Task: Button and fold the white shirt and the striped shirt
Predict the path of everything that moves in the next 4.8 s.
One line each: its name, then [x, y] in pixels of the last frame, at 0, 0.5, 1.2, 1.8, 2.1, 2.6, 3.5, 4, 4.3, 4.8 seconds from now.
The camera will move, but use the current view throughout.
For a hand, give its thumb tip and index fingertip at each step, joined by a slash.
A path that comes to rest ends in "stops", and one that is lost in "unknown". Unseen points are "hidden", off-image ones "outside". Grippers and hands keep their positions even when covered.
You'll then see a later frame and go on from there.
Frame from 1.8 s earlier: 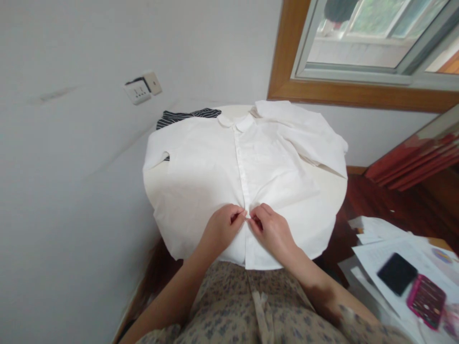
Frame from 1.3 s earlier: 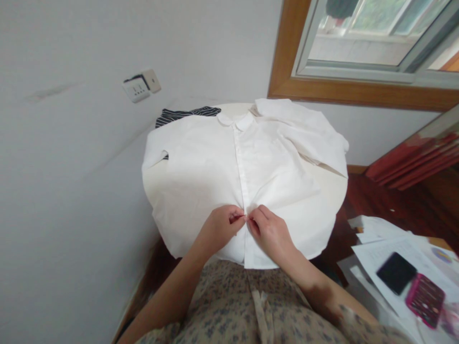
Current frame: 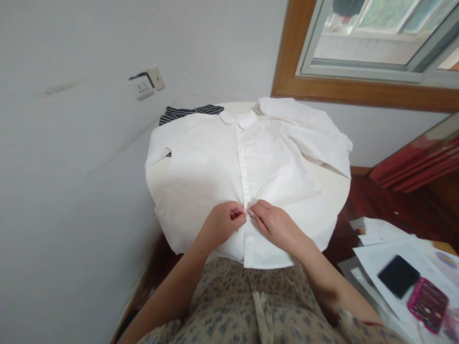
left hand: [244, 217]/[244, 219] [241, 216]/[241, 222] [242, 217]/[245, 221] [242, 217]/[243, 222] [242, 215]/[245, 219] [245, 217]/[243, 224] [242, 216]/[243, 219] [238, 210]/[239, 212] [235, 215]/[241, 196] [226, 226]/[231, 204]
right hand: [252, 216]/[250, 217] [246, 215]/[249, 215] [248, 214]/[250, 218] [248, 216]/[250, 218] [249, 213]/[252, 218] [249, 214]/[254, 221] [250, 211]/[260, 218] [260, 200]/[262, 208] [266, 221]/[260, 199] [271, 222]/[269, 196]

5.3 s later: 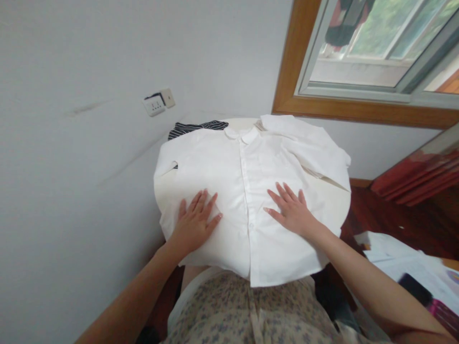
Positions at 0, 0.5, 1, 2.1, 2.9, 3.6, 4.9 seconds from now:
left hand: [218, 215]/[217, 196] [203, 221]/[201, 204] [212, 246]/[215, 224] [226, 262]/[231, 234] [235, 164]/[232, 157] [228, 163]/[227, 156] [160, 149]/[159, 154]
right hand: [268, 210]/[268, 191] [281, 205]/[285, 188] [287, 220]/[291, 199] [284, 238]/[283, 216] [257, 163]/[261, 156] [253, 165]/[255, 157] unknown

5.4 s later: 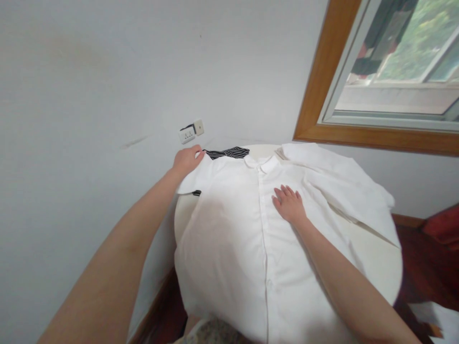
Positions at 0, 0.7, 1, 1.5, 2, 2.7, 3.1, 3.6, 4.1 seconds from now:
left hand: [203, 152]/[200, 153] [232, 172]/[228, 175] [215, 177]/[213, 180] [215, 179]/[212, 178] [267, 189]/[261, 187] [232, 185]/[229, 187] [281, 190]/[276, 193] [299, 183]/[296, 192] [243, 166]/[244, 164]
right hand: [275, 198]/[276, 189] [275, 198]/[276, 189] [275, 198]/[276, 190] [275, 198]/[276, 190] [282, 191]/[280, 191] [282, 190]/[281, 186] [293, 193]/[287, 191] [290, 222]/[298, 200] [314, 214]/[308, 205]

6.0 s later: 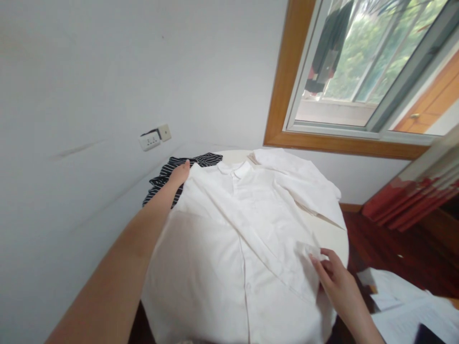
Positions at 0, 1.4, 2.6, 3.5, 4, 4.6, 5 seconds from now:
left hand: [192, 163]/[191, 172] [209, 228]/[215, 222] [232, 228]/[241, 222] [206, 186]/[201, 174] [233, 192]/[232, 181] [241, 201]/[240, 192] [240, 201]/[239, 192]
right hand: [311, 260]/[315, 256] [269, 267]/[262, 258] [254, 244]/[246, 236] [246, 251]/[240, 231] [246, 251]/[242, 233] [305, 174]/[302, 170] [309, 174]/[309, 178]

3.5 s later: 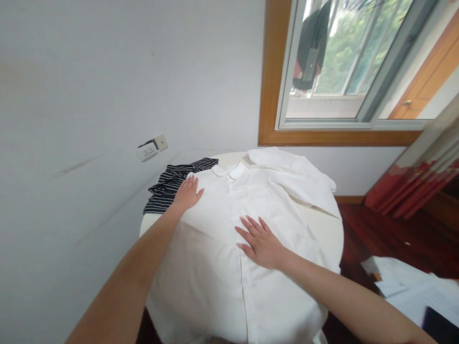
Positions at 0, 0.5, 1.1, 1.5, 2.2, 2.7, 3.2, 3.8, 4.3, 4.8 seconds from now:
left hand: [202, 189]/[197, 178] [228, 192]/[227, 182] [236, 200]/[235, 192] [235, 200]/[235, 192] [229, 197]/[227, 188] [230, 198]/[228, 188] [230, 199]/[228, 189] [223, 192]/[223, 183] [197, 208]/[203, 205] [218, 255]/[221, 233]
right hand: [241, 246]/[236, 228] [242, 246]/[237, 230] [296, 169]/[294, 165] [299, 168]/[300, 172] [244, 186]/[246, 187] [284, 184]/[287, 188] [293, 187]/[299, 193] [255, 201]/[264, 206] [200, 222]/[197, 223] [253, 188]/[250, 185]

